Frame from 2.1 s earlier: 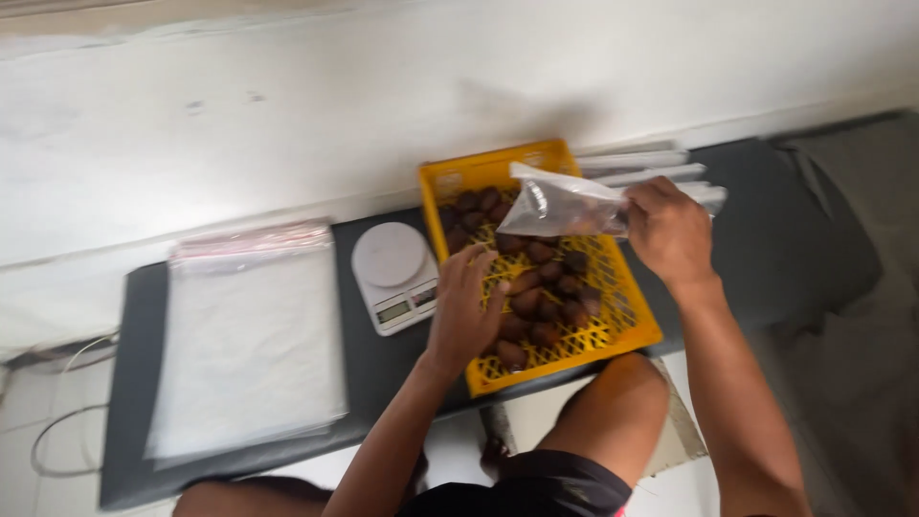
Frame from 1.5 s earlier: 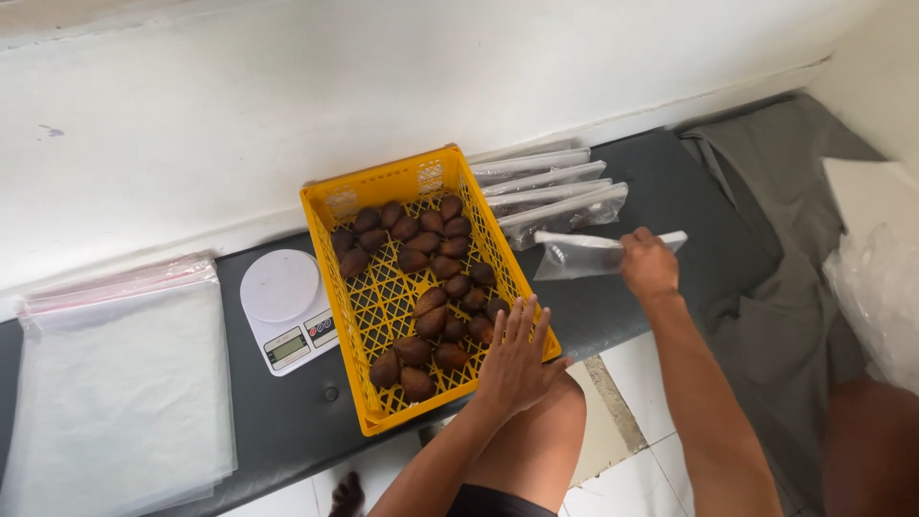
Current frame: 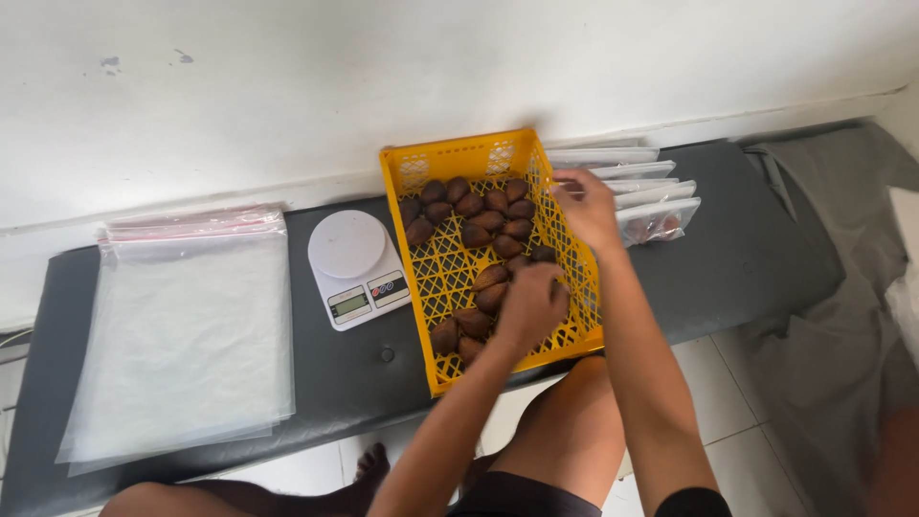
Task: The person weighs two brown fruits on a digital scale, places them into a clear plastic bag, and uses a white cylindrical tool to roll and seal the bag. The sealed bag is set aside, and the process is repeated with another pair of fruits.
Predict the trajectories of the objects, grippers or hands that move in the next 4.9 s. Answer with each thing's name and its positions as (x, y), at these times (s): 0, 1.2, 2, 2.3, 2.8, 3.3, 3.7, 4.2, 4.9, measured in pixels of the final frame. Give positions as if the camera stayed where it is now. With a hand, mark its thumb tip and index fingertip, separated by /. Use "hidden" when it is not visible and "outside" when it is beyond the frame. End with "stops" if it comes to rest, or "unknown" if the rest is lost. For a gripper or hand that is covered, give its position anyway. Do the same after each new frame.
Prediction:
brown salak fruit: (491, 276) (474, 278) (441, 250) (432, 238) (347, 244) (330, 240) stops
brown salak fruit: (491, 297) (491, 297) (491, 297) (491, 297) (491, 297) (472, 278) (471, 277) (466, 241) (347, 199)
left hand: (567, 283)/(567, 275) (436, 270)/(431, 260) (456, 260)/(431, 257) (447, 252)/(432, 250) (360, 258)/(339, 248) (335, 247)/(312, 248) (336, 274)/(312, 263) (303, 335)/(283, 325) (313, 352)/(283, 328)
right hand: (552, 187)/(553, 174) (479, 287)/(475, 265) (438, 251)/(448, 247) (466, 210)/(456, 225) (456, 253)/(461, 253) (472, 308)/(469, 280) (472, 291)/(466, 276) (462, 227)/(469, 219) (355, 216)/(346, 179)

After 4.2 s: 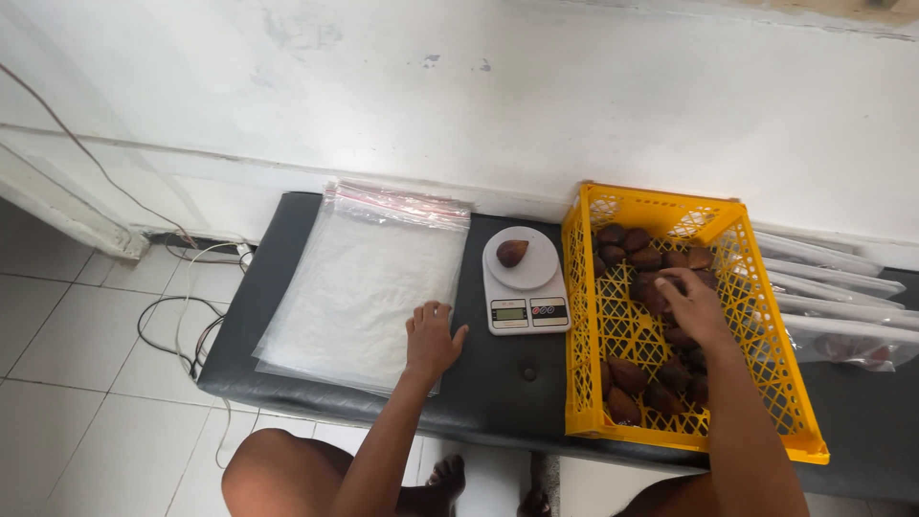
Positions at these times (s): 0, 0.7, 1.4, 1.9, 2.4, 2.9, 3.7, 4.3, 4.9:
brown salak fruit: (656, 294) (584, 221) (531, 250) stops
empty clear zip bag: (373, 290) (373, 290) (373, 290) (373, 290) (372, 288) (372, 283) (325, 318) (376, 355) (389, 341)
left hand: (465, 327)/(449, 311) (469, 346)/(446, 314) (466, 347)/(444, 313) (445, 337)/(434, 311) (402, 382)/(413, 369) (403, 345)/(419, 334) (339, 155)/(340, 148) (492, 316)/(484, 298) (484, 326)/(485, 320)
right hand: (655, 280)/(659, 274) (581, 237)/(586, 202) (537, 268)/(519, 252) (527, 234)/(539, 254) (523, 242)/(521, 250) (479, 315)/(466, 263) (482, 320)/(480, 320) (494, 293)/(490, 279) (501, 276)/(502, 269)

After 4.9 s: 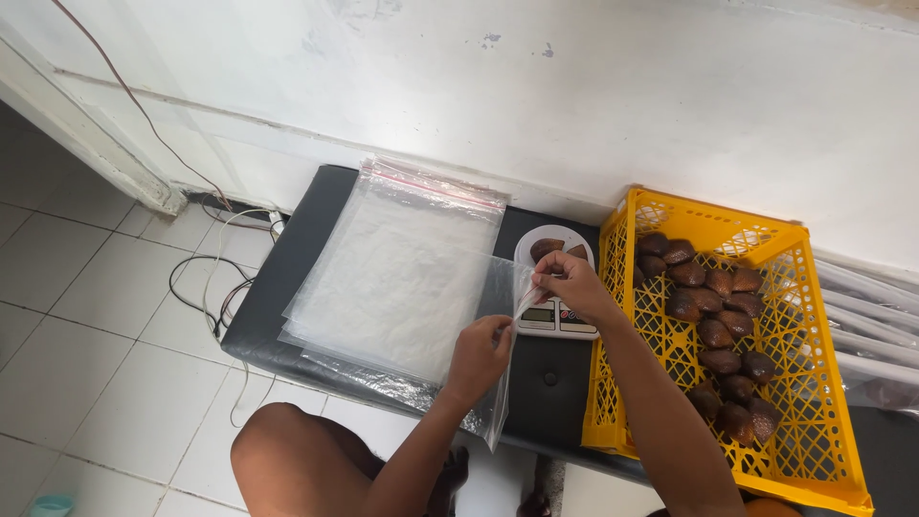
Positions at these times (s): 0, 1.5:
empty clear zip bag: (409, 330) (421, 279)
left hand: (510, 329)/(511, 322) (361, 333)/(352, 344)
right hand: (533, 278)/(535, 272) (512, 300)/(516, 292)

